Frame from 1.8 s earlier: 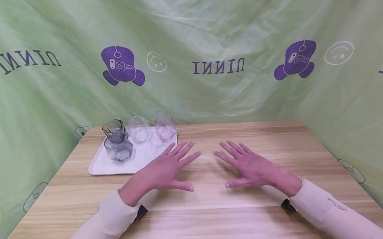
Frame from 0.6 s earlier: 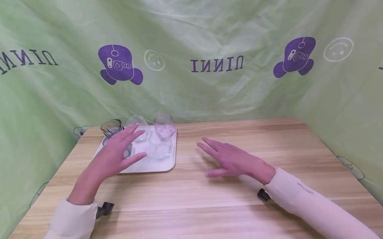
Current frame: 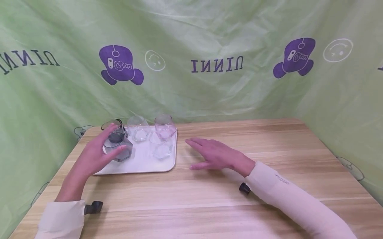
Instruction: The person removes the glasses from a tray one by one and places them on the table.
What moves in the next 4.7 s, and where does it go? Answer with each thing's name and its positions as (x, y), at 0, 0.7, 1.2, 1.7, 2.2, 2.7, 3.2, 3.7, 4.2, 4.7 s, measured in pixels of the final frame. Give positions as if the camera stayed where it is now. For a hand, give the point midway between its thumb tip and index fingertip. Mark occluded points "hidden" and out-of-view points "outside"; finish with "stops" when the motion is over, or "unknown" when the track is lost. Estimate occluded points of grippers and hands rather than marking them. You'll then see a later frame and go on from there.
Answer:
white rectangular tray: (136, 149) (136, 149) (136, 149) (137, 149) (136, 149) (138, 149) (147, 150) (161, 149) (173, 149) (182, 148)
wide clear glass: (160, 145) (160, 145) (160, 145) (160, 145) (160, 145) (162, 145) (170, 146) (185, 146) (197, 145) (206, 144)
pink tinted glass: (165, 127) (165, 127) (165, 127) (165, 127) (165, 127) (165, 127) (173, 128) (186, 128) (197, 127) (205, 126)
clear faceted glass: (138, 128) (138, 128) (138, 128) (138, 128) (138, 128) (139, 129) (147, 130) (160, 129) (171, 128) (179, 128)
dark smoky glass: (114, 129) (114, 129) (114, 129) (114, 129) (114, 129) (114, 129) (122, 130) (135, 129) (146, 128) (155, 128)
gray hexagonal glass: (121, 149) (121, 149) (121, 149) (121, 149) (121, 149) (119, 148) (129, 149) (143, 148) (155, 147) (164, 146)
left hand: (120, 137) (103, 142) (103, 151) (107, 159) (107, 160) (108, 161) (117, 163) (132, 163) (145, 163) (155, 161)
right hand: (188, 154) (179, 152) (173, 152) (171, 152) unknown

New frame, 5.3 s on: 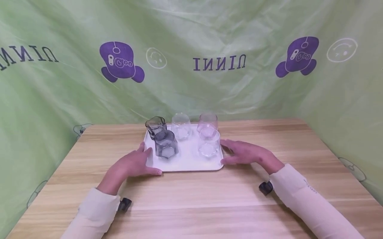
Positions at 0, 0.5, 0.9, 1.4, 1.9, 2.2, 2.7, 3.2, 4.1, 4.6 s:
wide clear glass: (209, 143) (209, 143) (209, 143) (209, 143) (209, 142) (209, 143) (210, 143) (212, 143) (240, 138) (259, 133)
right hand: (220, 151) (218, 143) (213, 138) (211, 139) (209, 139) (209, 140) (210, 142) (211, 141) (241, 134) (261, 131)

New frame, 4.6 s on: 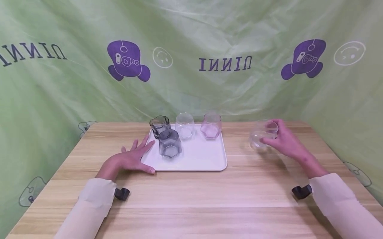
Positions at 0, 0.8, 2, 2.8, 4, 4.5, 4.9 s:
wide clear glass: (263, 135) (287, 130) (296, 130) (297, 130) hidden (297, 130) (297, 130)
right hand: (265, 132) (291, 124) (304, 124) (305, 124) (281, 110) (246, 118) (227, 122)

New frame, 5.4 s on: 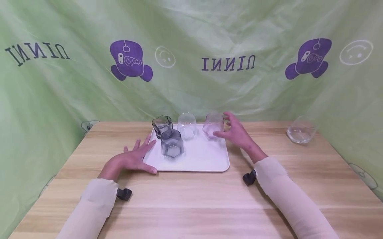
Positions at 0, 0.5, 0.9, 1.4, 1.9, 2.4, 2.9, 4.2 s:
pink tinted glass: (214, 125) (214, 126) (214, 126) (213, 127) (213, 127) (215, 126) (221, 124) (259, 129)
right hand: (219, 123) (216, 124) (215, 124) (214, 124) (214, 125) (215, 125) (221, 123) (261, 123)

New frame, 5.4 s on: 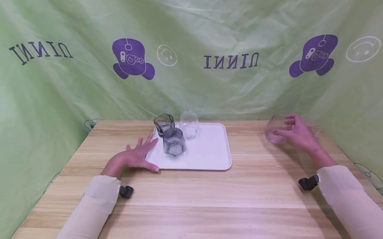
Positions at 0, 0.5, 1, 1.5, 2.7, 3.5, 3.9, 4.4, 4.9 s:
right hand: (281, 123) (283, 123) (283, 123) (283, 122) (253, 112) (209, 124) (198, 122) (193, 122) (191, 121)

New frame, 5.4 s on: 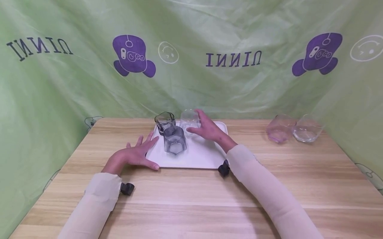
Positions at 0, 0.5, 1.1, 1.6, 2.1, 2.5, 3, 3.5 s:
clear faceted glass: (190, 122) (190, 122) (190, 122) (192, 122) (201, 119) (216, 119) (237, 122) (248, 125)
right hand: (190, 119) (189, 118) (189, 119) (191, 119) (200, 117) (216, 117) (238, 120) (250, 122)

